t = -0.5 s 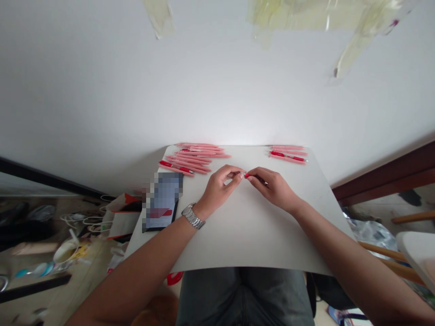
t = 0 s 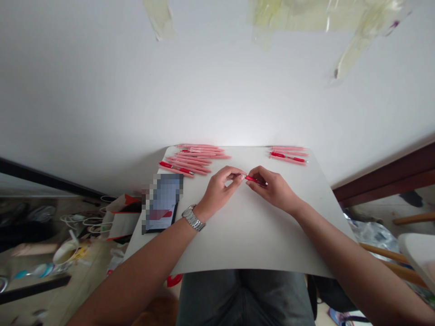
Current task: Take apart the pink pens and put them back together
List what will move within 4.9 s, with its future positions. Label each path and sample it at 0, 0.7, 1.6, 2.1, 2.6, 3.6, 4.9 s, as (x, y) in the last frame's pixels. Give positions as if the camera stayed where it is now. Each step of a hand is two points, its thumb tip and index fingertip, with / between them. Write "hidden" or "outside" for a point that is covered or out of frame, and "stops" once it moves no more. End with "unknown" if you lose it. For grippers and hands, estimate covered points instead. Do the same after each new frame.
silver pen tip cone: (243, 177) (243, 175) (243, 173) (243, 174) (242, 174) (239, 173) (230, 176)
left hand: (243, 177)/(245, 176) (243, 177)/(244, 175) (244, 177)/(245, 174) (243, 177)/(244, 176) (243, 176)/(243, 176) (241, 174)/(242, 173) (230, 178)/(232, 177)
right hand: (248, 183)/(251, 181) (250, 180)/(248, 181) (251, 178)/(242, 177) (250, 181)/(248, 180) (250, 179)/(241, 178) (251, 182)/(250, 178) (254, 180)/(253, 177)

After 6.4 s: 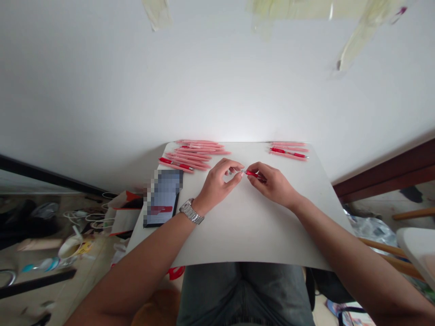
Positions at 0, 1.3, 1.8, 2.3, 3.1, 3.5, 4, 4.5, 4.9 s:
left hand: (241, 173)/(243, 170) (232, 167)/(235, 167) (225, 167)/(228, 166) (227, 170)/(229, 171) (226, 170)/(230, 170) (234, 166)/(238, 162) (242, 173)/(244, 172) stops

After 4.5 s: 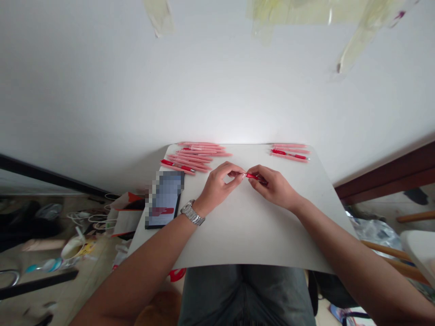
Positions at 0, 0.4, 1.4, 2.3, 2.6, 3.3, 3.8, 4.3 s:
clear pen barrel with red clip: (260, 180) (261, 179) (261, 179) (262, 174) (264, 173) (262, 175) (261, 177) (264, 172)
red rubber pen grip: (250, 176) (249, 174) (248, 173) (238, 167) (241, 169) (245, 171) (245, 171) (241, 173)
left hand: (243, 175)/(245, 175) (243, 172)/(243, 174) (242, 174)/(244, 172) (235, 167)/(233, 166) (236, 169)/(235, 167) (243, 175)/(241, 171) (245, 179)/(247, 167) (240, 180)/(242, 170)
right hand: (252, 181)/(248, 179) (253, 179)/(249, 180) (253, 180)/(249, 177) (255, 176)/(256, 176) (255, 174)/(254, 172) (250, 176)/(254, 179) (249, 177)/(255, 183) (253, 171)/(254, 179)

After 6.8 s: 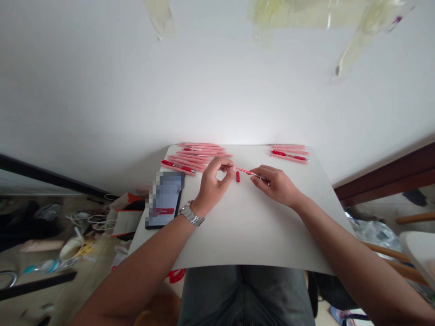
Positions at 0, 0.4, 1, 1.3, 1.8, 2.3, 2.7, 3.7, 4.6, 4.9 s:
clear pen barrel with red clip: (262, 178) (269, 172) (263, 178) (263, 177) (260, 178) (257, 178) (259, 177) (249, 177) (254, 168) (255, 166)
red ink refill: (245, 171) (238, 167) (247, 177) (250, 175) (251, 173) (250, 172) (251, 171) hidden (253, 179) (253, 179)
left hand: (235, 168)/(234, 169) (225, 161)/(223, 162) (239, 171)/(238, 173) (236, 167)/(235, 168) (228, 164)/(231, 164) (228, 162)/(231, 163) (228, 164)/(231, 165) (246, 180)/(248, 175) (237, 169)/(237, 168) (236, 168)/(235, 167)
right hand: (253, 178)/(249, 178) (260, 170)/(258, 171) (250, 181)/(251, 184) (252, 179)/(259, 183) (255, 180)/(260, 184) (254, 178)/(257, 184) (254, 177)/(260, 182) (253, 181)/(249, 184) (266, 160)/(261, 166) (270, 156)/(262, 162)

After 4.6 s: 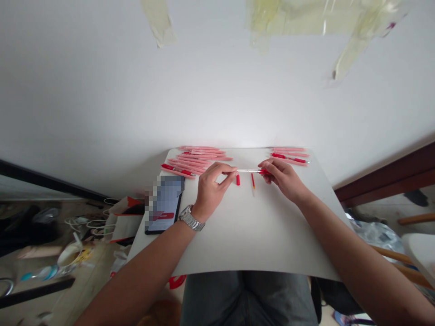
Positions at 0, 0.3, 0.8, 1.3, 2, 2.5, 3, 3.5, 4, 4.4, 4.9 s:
clear pen barrel with red clip: (254, 171) (255, 169) (257, 166) (259, 167) (267, 165) stops

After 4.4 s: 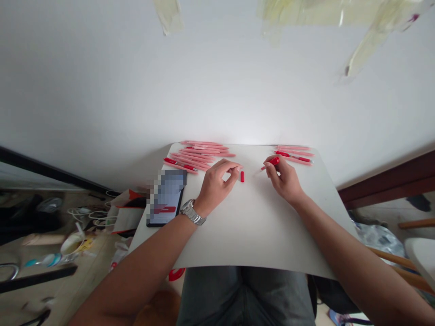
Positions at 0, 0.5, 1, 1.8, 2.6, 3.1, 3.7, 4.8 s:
clear pen barrel with red clip: (268, 166) (268, 165) (268, 166) (252, 166) (250, 166) (242, 161) (245, 162) (257, 170)
red ink refill: (259, 179) (259, 179) (259, 179) hidden hidden (267, 172) (248, 176) (247, 181)
left hand: (239, 169)/(242, 170) (240, 170)/(243, 171) (248, 177)/(250, 173) (248, 176)/(249, 177) (247, 173)/(246, 177) (242, 168)/(241, 173) (244, 171)/(243, 172) (244, 171)/(242, 167)
right hand: (267, 165)/(266, 168) (270, 160)/(267, 165) (271, 159)/(268, 165) (310, 174)/(329, 168) (314, 189)/(315, 189) (269, 179)/(271, 181) (252, 180)/(255, 182) (268, 170)/(265, 173)

